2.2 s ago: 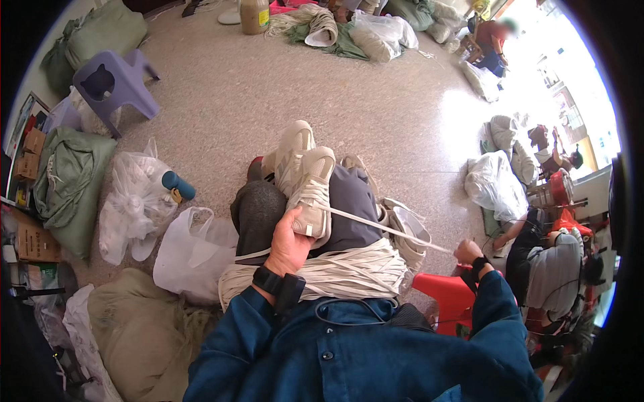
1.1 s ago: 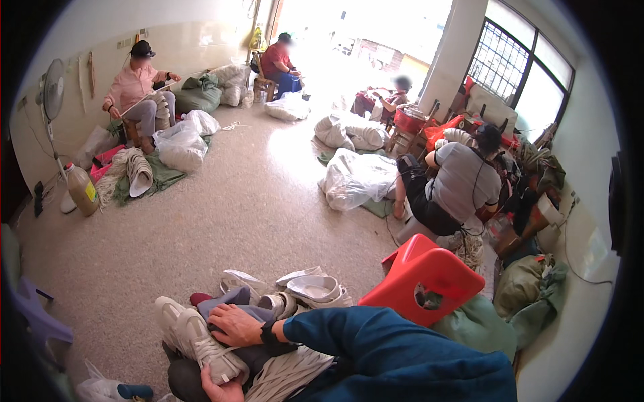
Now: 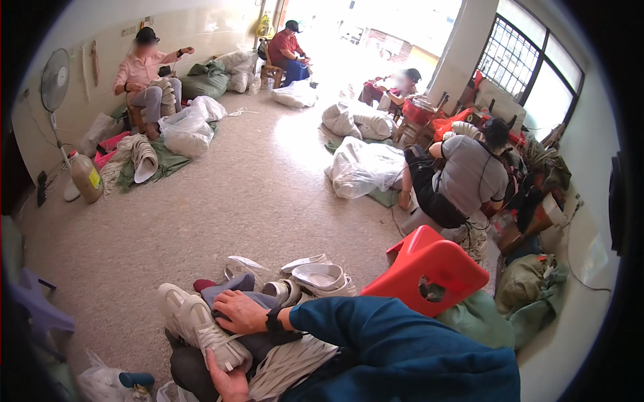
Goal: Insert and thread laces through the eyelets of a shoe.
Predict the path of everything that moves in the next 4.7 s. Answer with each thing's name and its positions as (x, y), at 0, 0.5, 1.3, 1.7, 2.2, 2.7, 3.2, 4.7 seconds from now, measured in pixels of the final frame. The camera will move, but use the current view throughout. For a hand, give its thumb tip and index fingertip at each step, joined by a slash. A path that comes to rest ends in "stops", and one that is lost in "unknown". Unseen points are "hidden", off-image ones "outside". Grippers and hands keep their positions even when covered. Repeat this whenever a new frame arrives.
left hand: (205, 351)/(211, 340) (204, 349)/(212, 338) (211, 344)/(219, 333) (206, 350)/(216, 337) (213, 358)/(225, 349) (222, 370)/(219, 361) (217, 366)/(224, 373) (215, 355)/(218, 346)
right hand: (221, 322)/(216, 309) (220, 321)/(215, 308) (226, 317)/(227, 312) (235, 338)/(237, 332) (238, 338)/(243, 334) (220, 342)/(223, 349) (227, 346)/(234, 349) (261, 309)/(254, 310)

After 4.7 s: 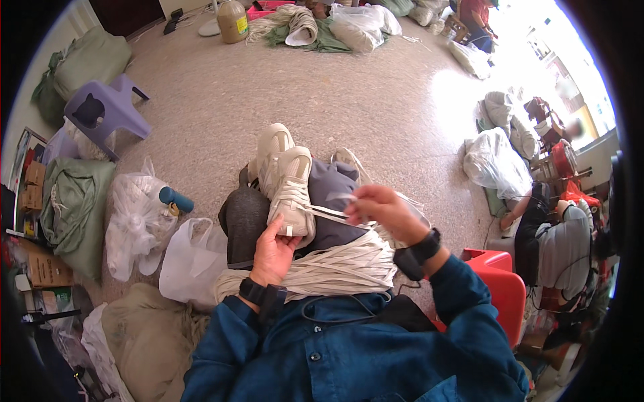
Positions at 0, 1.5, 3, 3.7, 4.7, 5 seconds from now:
flat cream shoelace: (312, 209) (293, 201) (293, 200) (282, 200) (284, 206) (281, 210)
left hand: (279, 215)/(286, 210) (282, 213)/(290, 206) (285, 216)/(295, 208) (287, 219)/(295, 210) (225, 199)/(224, 200) (157, 215)/(154, 210)
right hand: (358, 201)/(350, 198) (305, 206)/(311, 208) (305, 210)/(309, 207) (293, 206)/(296, 203) (326, 213)/(323, 206) (329, 210)/(324, 202)

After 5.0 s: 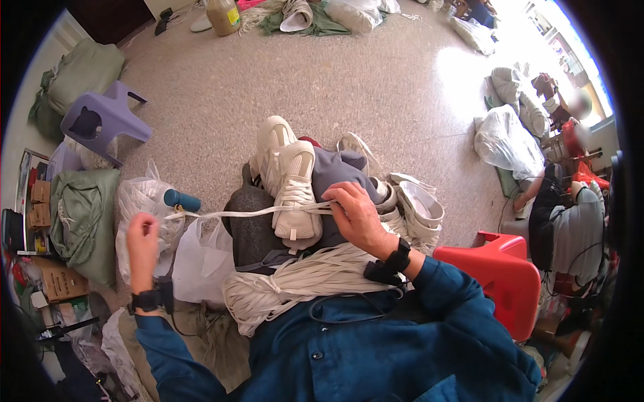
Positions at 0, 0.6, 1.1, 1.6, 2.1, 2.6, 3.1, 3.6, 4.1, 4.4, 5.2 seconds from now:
flat cream shoelace: (285, 208) (310, 208) (299, 208) (293, 205) (296, 201) (296, 203) (299, 198) (293, 205) (289, 206) (278, 206) (269, 210)
left hand: (160, 222)/(157, 218) (303, 206)/(303, 201) (284, 227)/(280, 225) (281, 208)/(283, 206) (295, 207)/(295, 198) (290, 207)/(297, 194) (294, 207)/(306, 194) (281, 213)/(280, 196) (245, 202)/(239, 203) (190, 201)/(186, 205) (151, 221)/(150, 217)
right hand: (336, 205)/(330, 197) (344, 200)/(340, 191) (329, 203)/(324, 200) (308, 210)/(308, 205) (312, 209)/(311, 205) (311, 203)/(304, 200) (312, 209)/(307, 203) (315, 214)/(313, 210) (316, 216)/(317, 215) (316, 214)/(316, 212) (310, 208)/(312, 201)

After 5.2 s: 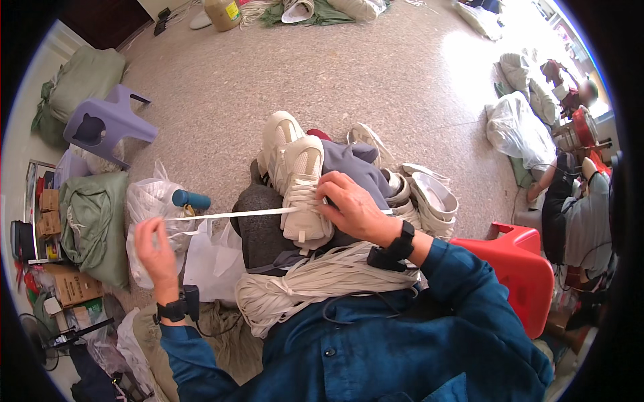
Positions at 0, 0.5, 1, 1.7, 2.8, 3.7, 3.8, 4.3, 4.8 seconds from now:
cream sneaker upper: (305, 191) (308, 188) (309, 187) (317, 188) (322, 185) (319, 186) (318, 186) (303, 188) (298, 184)
flat cream shoelace: (281, 210) (305, 204) (305, 202) (307, 206) (299, 197) (307, 200) stops
left hand: (161, 225)/(159, 222) (291, 210)/(288, 198) (284, 203)/(279, 203) (146, 227)/(148, 225) (289, 196)/(290, 195) (290, 201)/(287, 201) (290, 202)/(287, 202) (303, 222)/(294, 216) (326, 224)/(321, 209)
right hand: (323, 207)/(325, 200) (322, 216)/(332, 212) (325, 220)/(339, 221) (512, 172)/(508, 183) (319, 233)/(313, 228) (346, 219)/(346, 215) (346, 217)/(346, 213) (340, 208)/(340, 205) (330, 210)/(332, 207)

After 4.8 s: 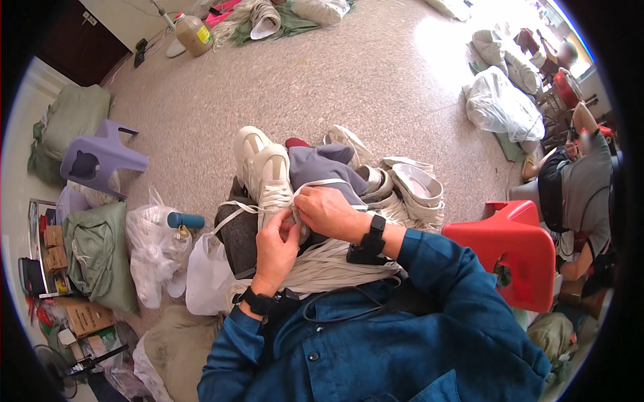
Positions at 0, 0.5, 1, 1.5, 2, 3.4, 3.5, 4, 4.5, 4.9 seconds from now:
cream sneaker upper: (276, 193) (278, 191) (277, 191) (282, 194) (282, 188) (281, 194) (281, 194) (286, 190) (285, 188) (284, 183)
flat cream shoelace: (280, 204) (282, 202) (279, 204) (273, 211) (284, 206) (272, 213) (272, 213) (274, 205) (269, 199) (263, 199)
left hand: (298, 225)/(293, 212) (291, 217)/(295, 210) (285, 216)/(282, 215) (233, 249)/(228, 243) (289, 217)/(287, 209) (189, 280)/(188, 281) (189, 283)/(186, 282) (265, 219)/(254, 210) (262, 211)/(258, 208) (258, 205)/(257, 205)
right hand: (301, 211)/(303, 208) (304, 214)/(304, 208) (300, 224)/(299, 210) (305, 201)/(300, 190) (298, 222)/(307, 217) (299, 222)/(301, 210) (297, 223)/(298, 206) (295, 225)/(307, 215) (288, 211)/(286, 203) (277, 210)/(276, 204)

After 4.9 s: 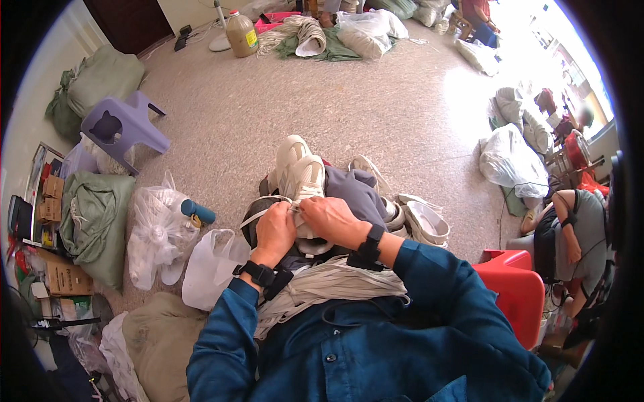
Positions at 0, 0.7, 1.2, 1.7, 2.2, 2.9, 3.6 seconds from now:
cream sneaker upper: (310, 196) (312, 204) (306, 209) (308, 205) (307, 206) (310, 213) (309, 201)
flat cream shoelace: (297, 204) (319, 209) (313, 209) (305, 216) stops
right hand: (308, 217)/(308, 212) (403, 207)/(406, 210) (353, 202)/(357, 192) (324, 199)/(329, 181) (324, 200)/(328, 183) (323, 230)/(323, 203) (323, 223)/(320, 207)

